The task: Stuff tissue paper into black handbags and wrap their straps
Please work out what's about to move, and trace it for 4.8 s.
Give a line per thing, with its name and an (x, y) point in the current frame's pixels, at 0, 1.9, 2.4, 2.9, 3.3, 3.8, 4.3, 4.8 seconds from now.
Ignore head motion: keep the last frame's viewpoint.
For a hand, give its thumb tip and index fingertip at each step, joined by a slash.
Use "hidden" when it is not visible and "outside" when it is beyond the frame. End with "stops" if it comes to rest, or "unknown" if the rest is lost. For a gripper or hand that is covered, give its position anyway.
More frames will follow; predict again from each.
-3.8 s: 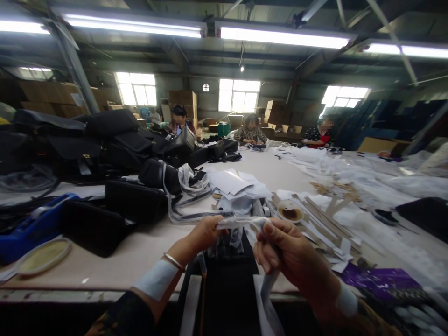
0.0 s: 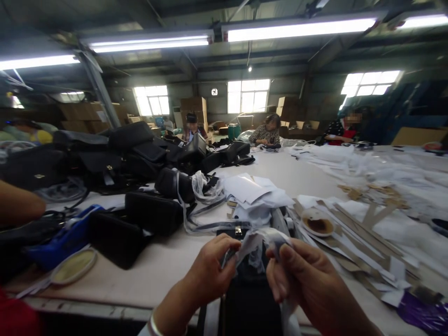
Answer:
plastic-wrapped black handbag strap: (258, 237) (253, 244) (241, 254) (242, 246) (239, 248) stops
left hand: (241, 262)/(246, 257) (257, 258)/(265, 260) (247, 252)/(250, 248) (251, 280)/(257, 279) (242, 277)/(251, 289) (247, 291)/(247, 288) (246, 291)/(249, 305) (248, 312)/(253, 322)

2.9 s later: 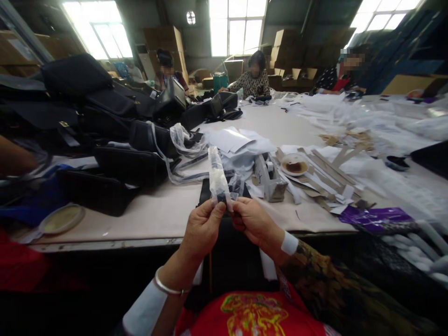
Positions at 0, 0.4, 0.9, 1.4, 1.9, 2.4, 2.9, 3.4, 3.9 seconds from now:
plastic-wrapped black handbag strap: (219, 180) (216, 184) (219, 187) (218, 186) (216, 186) (211, 187) (212, 190) (223, 191) (222, 199)
left hand: (226, 204)/(232, 204) (218, 203)/(227, 211) (222, 212)/(224, 211) (222, 213)/(225, 223) (224, 226)/(228, 232) (219, 222)/(217, 229) (225, 233)/(230, 234) (224, 226)/(227, 233) (227, 241)/(230, 243)
right hand: (226, 201)/(234, 210) (229, 206)/(233, 217) (226, 214)/(230, 217) (228, 210)/(226, 213) (222, 213)/(231, 224) (227, 231)/(228, 238) (219, 227)/(220, 234) (225, 234)/(228, 239) (223, 240)/(227, 246)

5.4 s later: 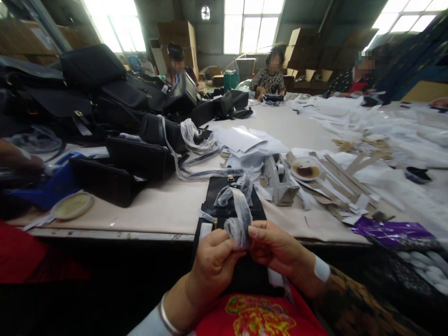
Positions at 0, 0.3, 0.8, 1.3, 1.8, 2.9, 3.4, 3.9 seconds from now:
plastic-wrapped black handbag strap: (239, 219) (233, 224) (233, 228) (226, 222) (223, 218) (223, 228) (221, 221) (221, 217)
white tissue wrapping strip: (205, 231) (205, 231) (205, 231) (205, 231) (205, 231) (208, 271) (214, 253) (218, 244)
left hand: (242, 249)/(251, 248) (237, 243)/(237, 251) (240, 248)/(240, 256) (228, 225)/(224, 236) (228, 234)/(232, 238) (209, 275)/(218, 270) (219, 250)/(212, 233) (221, 244)/(220, 239)
right hand: (251, 229)/(256, 242) (239, 248)/(242, 256) (243, 228)/(249, 243) (232, 244)/(240, 251) (220, 224)/(230, 238) (222, 226)/(231, 234) (219, 238)/(225, 242) (217, 233)/(221, 242)

